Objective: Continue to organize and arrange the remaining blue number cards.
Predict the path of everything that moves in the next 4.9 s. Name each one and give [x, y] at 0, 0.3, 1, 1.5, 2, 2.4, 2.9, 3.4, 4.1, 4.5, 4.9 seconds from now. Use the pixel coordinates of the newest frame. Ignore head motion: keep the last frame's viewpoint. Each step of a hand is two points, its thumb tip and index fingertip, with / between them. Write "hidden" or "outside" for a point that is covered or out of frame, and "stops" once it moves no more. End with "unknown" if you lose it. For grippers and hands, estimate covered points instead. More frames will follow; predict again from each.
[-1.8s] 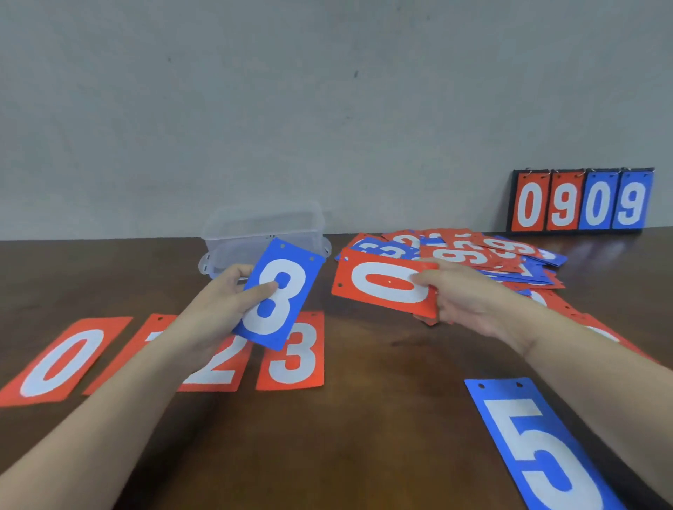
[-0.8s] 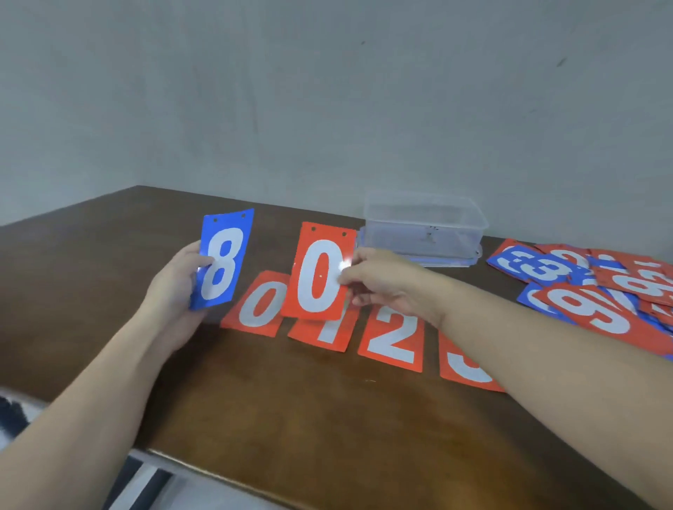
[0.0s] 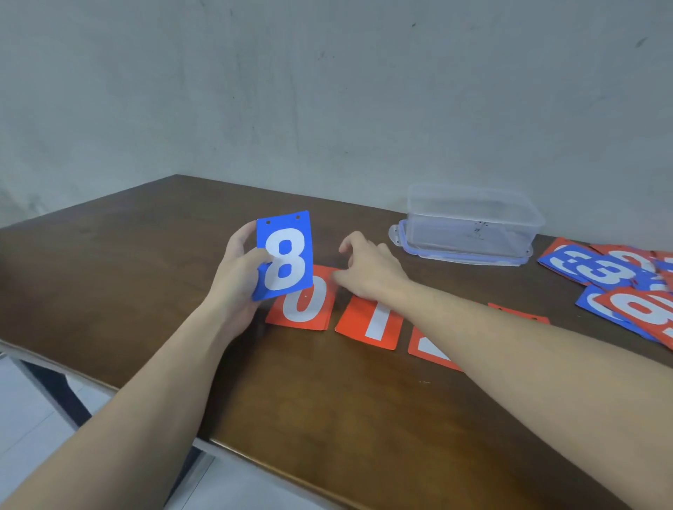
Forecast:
blue number 8 card: [284, 256] [326, 269] outside outside outside outside outside stops
red number 6 card: [641, 310] [641, 310] [641, 310] [641, 310] [641, 310] [641, 310] [641, 310] [641, 310] [668, 327] [665, 328] [670, 325]
left hand: [274, 259]/[264, 221] [318, 273]/[313, 229] outside outside outside outside outside outside outside/[664, 288] outside/[651, 293] outside/[660, 280]
right hand: [333, 274]/[341, 252] [394, 241]/[389, 249] outside outside outside outside outside outside outside outside outside

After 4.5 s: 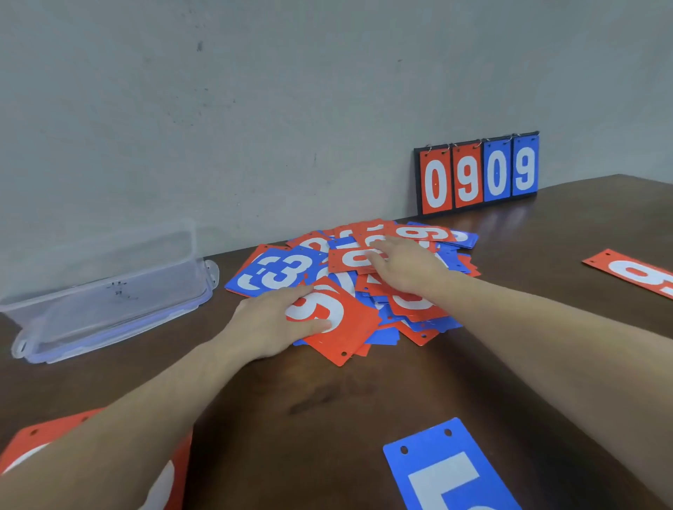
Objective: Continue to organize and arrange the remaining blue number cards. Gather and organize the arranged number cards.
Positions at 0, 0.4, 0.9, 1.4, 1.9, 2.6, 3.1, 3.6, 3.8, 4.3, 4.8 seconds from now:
red number 6 card: [327, 314] [324, 312] [311, 300] [307, 303] [317, 287] [393, 289] [518, 298] [534, 346] [543, 364] stops
red number 9 card: [360, 259] [361, 259] [368, 240] [377, 277] [418, 281] [461, 283] [659, 307] outside outside outside [642, 268]
left hand: [330, 317]/[311, 284] [325, 316]/[308, 272] [314, 304]/[288, 253] [278, 284]/[269, 271] [310, 315]/[280, 272] [394, 315]/[359, 248] [519, 296]/[482, 271] [533, 348]/[497, 285] [551, 347]/[547, 288] [574, 302]/[571, 288] [565, 292]/[566, 282]
right hand: [369, 251]/[373, 242] [363, 267]/[375, 241] [361, 261]/[374, 243] [387, 262]/[379, 273] [424, 276]/[422, 257] [469, 264]/[463, 246] outside/[663, 273] outside outside outside [665, 262]/[649, 251]

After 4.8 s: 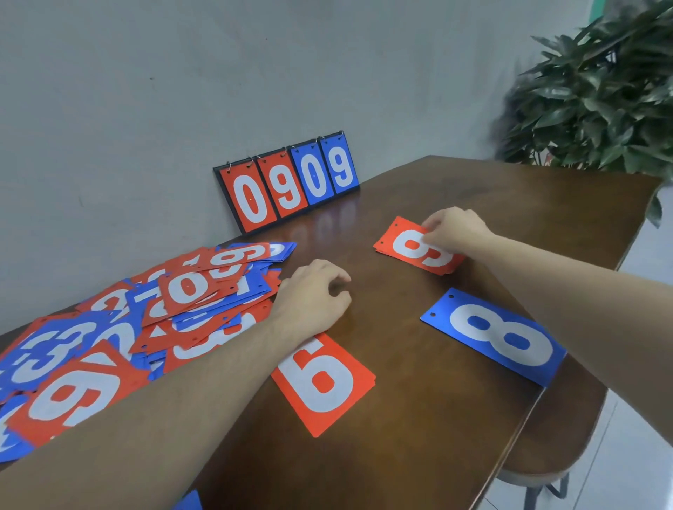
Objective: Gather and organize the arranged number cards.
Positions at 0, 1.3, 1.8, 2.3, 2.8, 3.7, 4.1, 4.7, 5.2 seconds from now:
red number 6 card: [76, 397] [78, 401] [80, 405] [72, 405] [59, 407] [39, 418] [35, 430] [265, 368] [312, 383]
red number 0 card: [187, 287] [187, 287] [184, 292] [184, 307] [184, 289] [174, 313] [176, 327] [316, 283] [337, 314]
left hand: [346, 289]/[350, 278] [75, 395]/[53, 364] [82, 427]/[69, 370] [81, 428]/[75, 383] [78, 425]/[59, 368] [42, 387]/[46, 378] [22, 398]/[11, 350] [246, 336]/[222, 313] [283, 346]/[271, 309]
right hand: [428, 237]/[420, 228] [169, 330]/[162, 319] [165, 306]/[188, 286] [157, 326]/[188, 299] [181, 303]/[181, 261] [179, 332]/[186, 310] [181, 311]/[169, 300] [320, 267]/[319, 260] [337, 305]/[345, 263]

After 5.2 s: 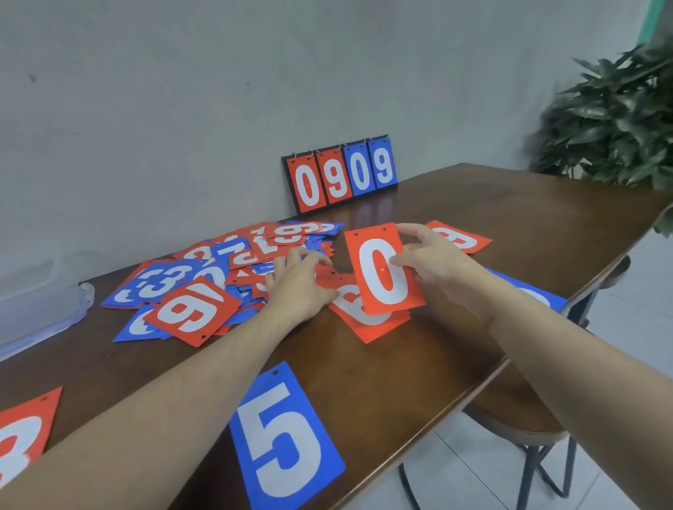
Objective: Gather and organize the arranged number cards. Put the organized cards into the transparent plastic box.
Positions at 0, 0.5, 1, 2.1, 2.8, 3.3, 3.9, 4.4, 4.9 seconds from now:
red number 6 card: [363, 312] [337, 302] stops
red number 0 card: [384, 268] [252, 306] outside outside stops
red number 6 card: [193, 310] [193, 310] [193, 310] [193, 310] [193, 310] [204, 310] [199, 314] [194, 308] [161, 284]
red number 4 card: hidden hidden [258, 246] [258, 246] [258, 246] [258, 246] [258, 261] [255, 269] [249, 246]
left hand: [341, 287]/[333, 261] [174, 323]/[172, 316] outside outside [53, 338]/[55, 315] [210, 309]/[193, 267] [206, 334]/[200, 302] [206, 321]/[196, 285] [181, 267]/[161, 268]
right hand: [387, 258]/[392, 231] [255, 290]/[260, 256] outside outside [145, 307]/[141, 297] [267, 254]/[261, 244] [254, 269]/[263, 253] [246, 295]/[262, 273] [280, 248]/[246, 243]

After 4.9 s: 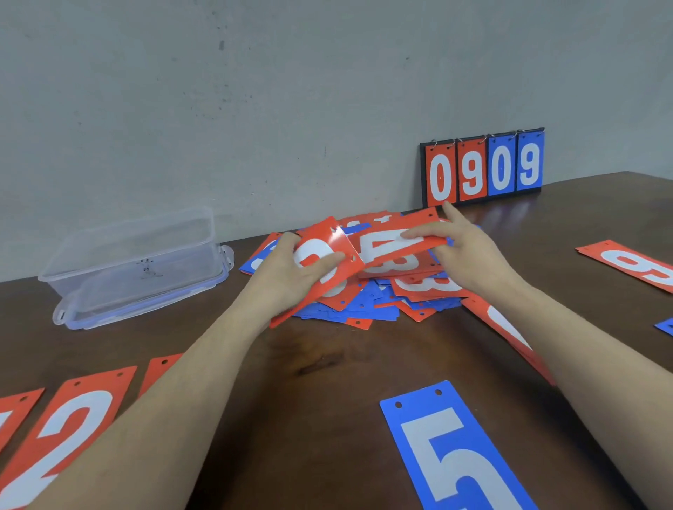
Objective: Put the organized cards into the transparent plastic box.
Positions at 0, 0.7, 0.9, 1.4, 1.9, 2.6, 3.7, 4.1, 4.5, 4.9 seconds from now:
red number 6 card: [318, 265] [338, 263] [375, 272] [504, 300] [556, 338] [521, 338] stops
red number 4 card: [400, 239] [408, 248] [455, 255] [580, 258] [563, 293] [320, 355] [267, 388] [279, 380] stops
left hand: [339, 251]/[313, 247] [325, 250]/[328, 255] [355, 266]/[344, 235] [464, 276]/[446, 255] [498, 296]/[478, 264] [236, 297]/[248, 294] [237, 319]/[240, 308] [288, 291]/[287, 277] [352, 279]/[337, 255] [360, 291]/[337, 270]
right hand: [436, 247]/[401, 235] [427, 248]/[435, 214] [469, 231]/[471, 223] [569, 227]/[561, 220] [558, 254]/[550, 236] [319, 309]/[311, 289] [261, 381]/[246, 360] [351, 283]/[343, 277] [406, 255]/[404, 241] [401, 270]/[408, 274]

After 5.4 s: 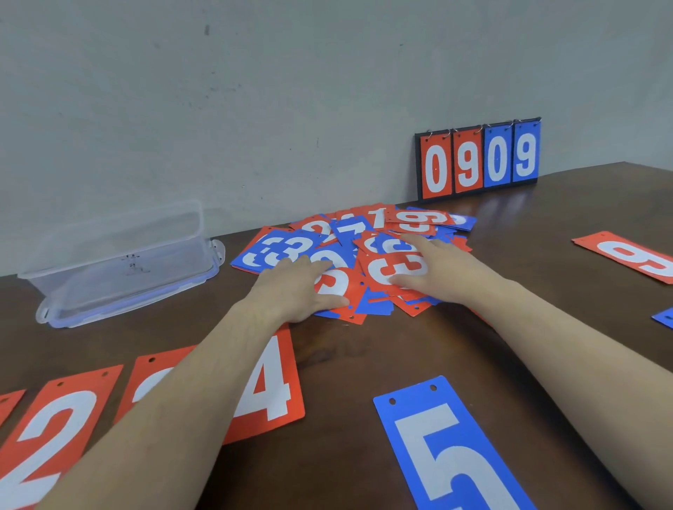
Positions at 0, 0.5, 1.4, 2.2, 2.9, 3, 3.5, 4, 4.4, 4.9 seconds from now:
red number 6 card: [336, 287] [329, 258] [347, 252] [501, 286] [528, 322] [521, 322] stops
red number 3 card: [395, 270] [404, 244] [429, 242] [582, 223] [594, 271] [571, 276] [412, 295] [274, 340] [173, 392] [170, 402]
left hand: [348, 298]/[331, 258] [347, 269]/[319, 241] [336, 240]/[335, 236] [480, 263]/[452, 243] [500, 293]/[487, 258] [488, 285]/[480, 262] [305, 291]/[305, 294] [189, 309]/[189, 311] [121, 300]/[116, 303] [167, 299]/[163, 299]
right hand: [388, 275]/[401, 232] [395, 248]/[413, 217] [453, 217]/[450, 220] [621, 222]/[618, 220] [626, 256]/[616, 235] [597, 256]/[592, 239] [415, 268]/[410, 247] [276, 308]/[269, 289] [185, 340]/[179, 319] [229, 313]/[234, 300]

